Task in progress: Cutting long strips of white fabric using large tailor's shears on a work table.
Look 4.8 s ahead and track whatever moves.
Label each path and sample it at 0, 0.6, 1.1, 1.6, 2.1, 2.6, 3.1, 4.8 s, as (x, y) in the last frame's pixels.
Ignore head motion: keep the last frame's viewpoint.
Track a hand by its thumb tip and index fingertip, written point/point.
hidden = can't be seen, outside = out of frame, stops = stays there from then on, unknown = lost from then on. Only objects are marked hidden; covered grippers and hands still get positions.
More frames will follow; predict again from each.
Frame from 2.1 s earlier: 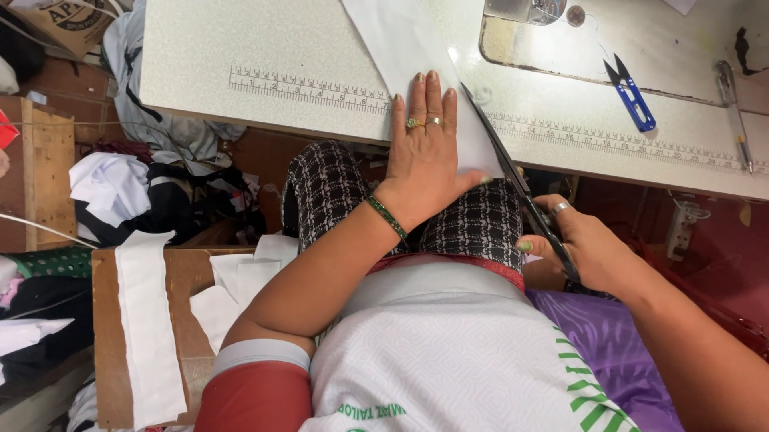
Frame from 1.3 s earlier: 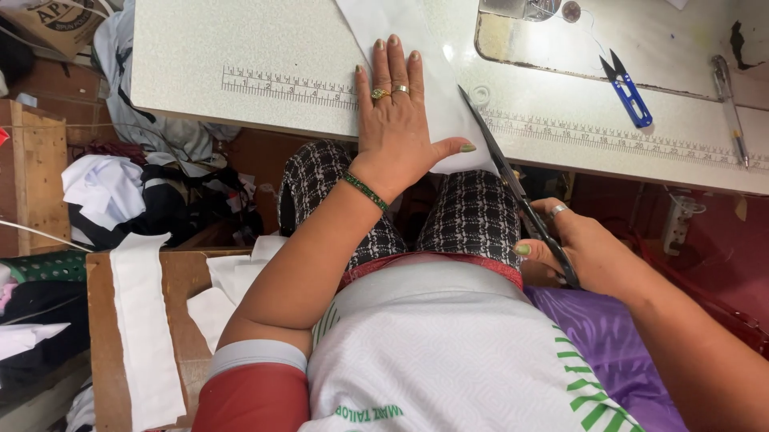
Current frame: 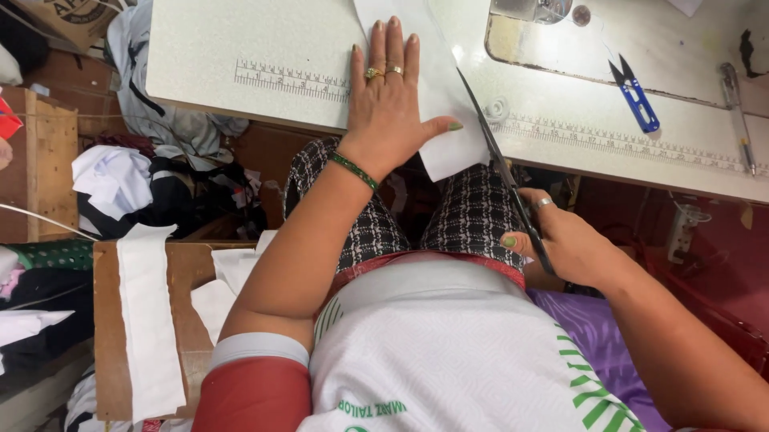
large black tailor's shears: (509, 180) (507, 175) (507, 176) (514, 190) (506, 184) (501, 178) (497, 178) (490, 60)
long white fabric strip: (427, 90) (432, 109) (438, 121) (439, 124) (447, 137) (459, 146) (463, 149) hidden
left hand: (459, 121)/(413, 33) (472, 148)/(423, 59) (477, 171)/(433, 78) (462, 120)/(431, 25) (477, 151)/(435, 55) (488, 181)/(448, 87) (489, 204)/(456, 115) unknown
right hand: (502, 234)/(516, 194) (506, 232)/(510, 193) (506, 233)/(510, 198) (513, 244)/(520, 222) (500, 240)/(515, 209) (496, 237)/(508, 204) (485, 228)/(499, 204) (493, 126)/(509, 78)

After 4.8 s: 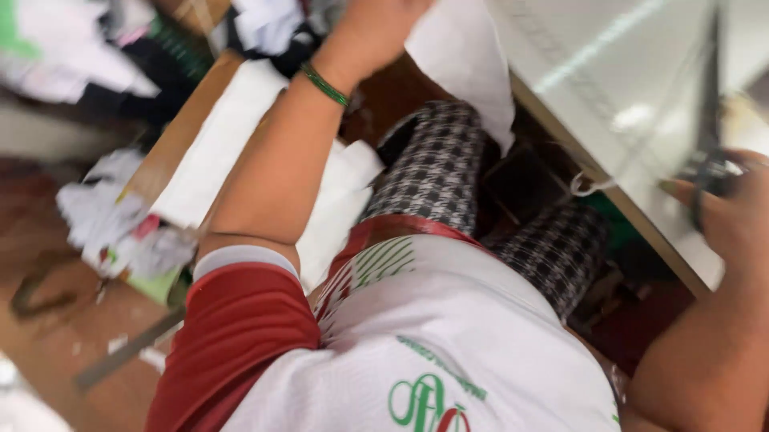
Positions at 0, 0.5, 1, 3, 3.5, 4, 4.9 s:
large black tailor's shears: (709, 132) (723, 140) (734, 146) hidden hidden (699, 150) (588, 182)
long white fabric strip: hidden (227, 131) (246, 142) (259, 136) stops
long white fabric strip: hidden hidden hidden (315, 190) (302, 164) (347, 112) (472, 97)

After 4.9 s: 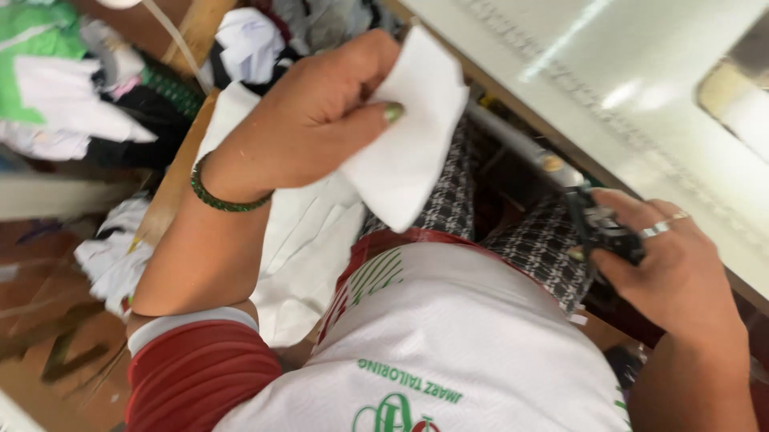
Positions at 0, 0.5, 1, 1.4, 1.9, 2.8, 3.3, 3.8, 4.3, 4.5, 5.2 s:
large black tailor's shears: (562, 178) (760, 262) (640, 258) (649, 276) (647, 218) (643, 204) (641, 213) (636, 233) (639, 219) (642, 230) (637, 218)
long white fabric strip: (408, 132) (593, 44) (594, 33) (595, 25) (599, 18) (599, 23) (598, 38) (604, 51) (601, 62) (602, 63) (603, 81)
left hand: (389, 104)/(400, 95) (621, 63)/outside unknown
right hand: (599, 258)/(599, 198) (707, 368)/(703, 278) (646, 324)/(622, 285) (643, 353)/(643, 297) (615, 293)/(658, 233) (605, 270)/(649, 225) (609, 271)/(641, 241) (607, 279)/(632, 262) (606, 268)/(635, 243) (617, 281)/(629, 263) (603, 264)/(624, 242)

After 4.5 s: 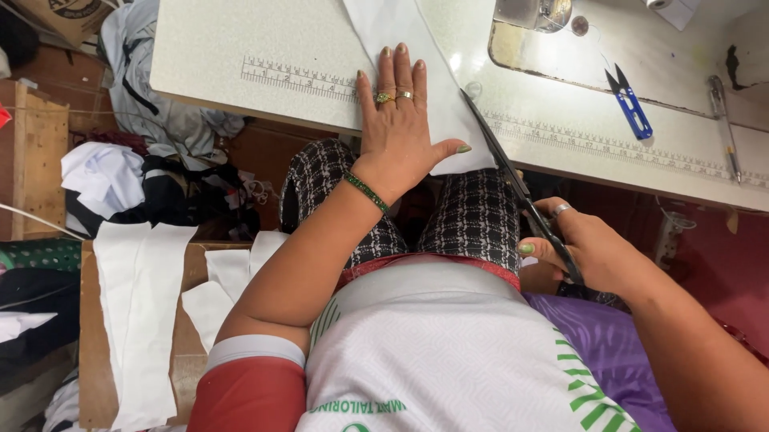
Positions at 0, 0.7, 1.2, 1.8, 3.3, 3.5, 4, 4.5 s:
large black tailor's shears: (520, 190) (512, 180) (521, 193) (514, 192) (500, 175) (502, 183) (500, 178) (496, 171)
long white fabric strip: (415, 66) (426, 80) (432, 86) (435, 104) (455, 131) (459, 138) (463, 146) (467, 146)
left hand: (468, 144)/(421, 59) (483, 190)/(445, 98) (457, 123)/(426, 31) (470, 152)/(428, 63) (469, 166)/(438, 81) (474, 173)/(439, 87) (482, 201)/(450, 114) (481, 212)/(455, 126)
right hand: (522, 246)/(528, 219) (504, 236)/(517, 201) (523, 246)/(523, 228) (513, 244)/(519, 217) (493, 230)/(503, 194) (496, 237)/(505, 211) (489, 231)/(506, 204) (481, 221)/(497, 198)

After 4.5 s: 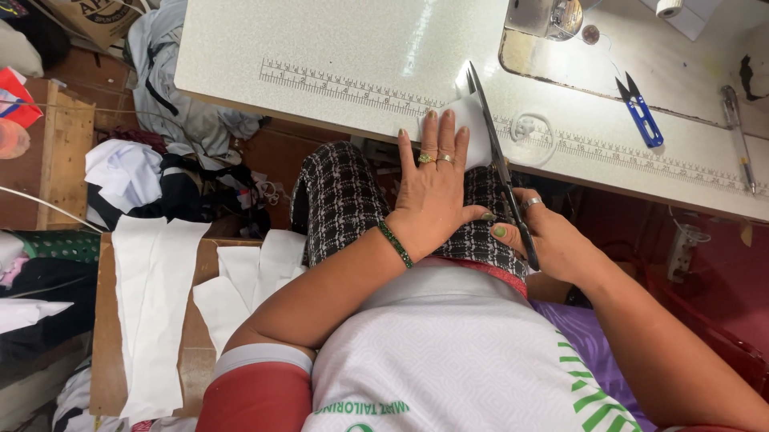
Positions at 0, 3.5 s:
large black tailor's shears: (503, 174) (505, 57)
long white fabric strip: (473, 146) (148, 361)
left hand: (488, 215)/(464, 129) (266, 246)/(265, 213)
right hand: (487, 223)/(505, 201) (527, 112)/(529, 61)

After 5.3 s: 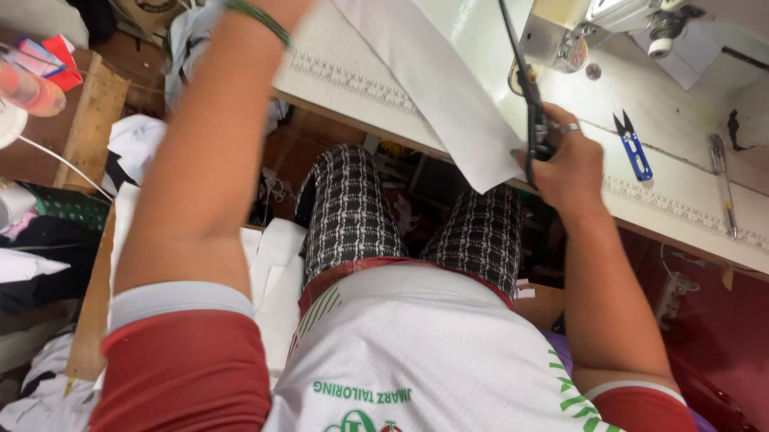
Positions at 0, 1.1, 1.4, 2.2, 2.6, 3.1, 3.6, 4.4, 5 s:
large black tailor's shears: (532, 96) (567, 149) (553, 230) (509, 182) (520, 200) (507, 182) (517, 201) (506, 188) (503, 183)
long white fabric strip: (427, 78) (414, 52) (403, 43) (403, 53) (407, 54) (406, 57) (411, 57) (425, 76) (428, 81)
left hand: (394, 35)/outside (439, 85)/(408, 16) (472, 138)/(433, 52) (473, 154)/(434, 63) (476, 157)/(436, 65) (480, 169)/(441, 76) (476, 144)/(436, 68) (468, 159)/(427, 73) (478, 190)/(444, 101)
right hand: (515, 160)/(539, 112) (559, 225)/(575, 181) (581, 294)/(565, 256) (502, 252)/(519, 196) (510, 256)/(532, 217) (489, 246)/(507, 197) (502, 251)/(524, 220) (492, 243)/(516, 210) (490, 235)/(513, 204)

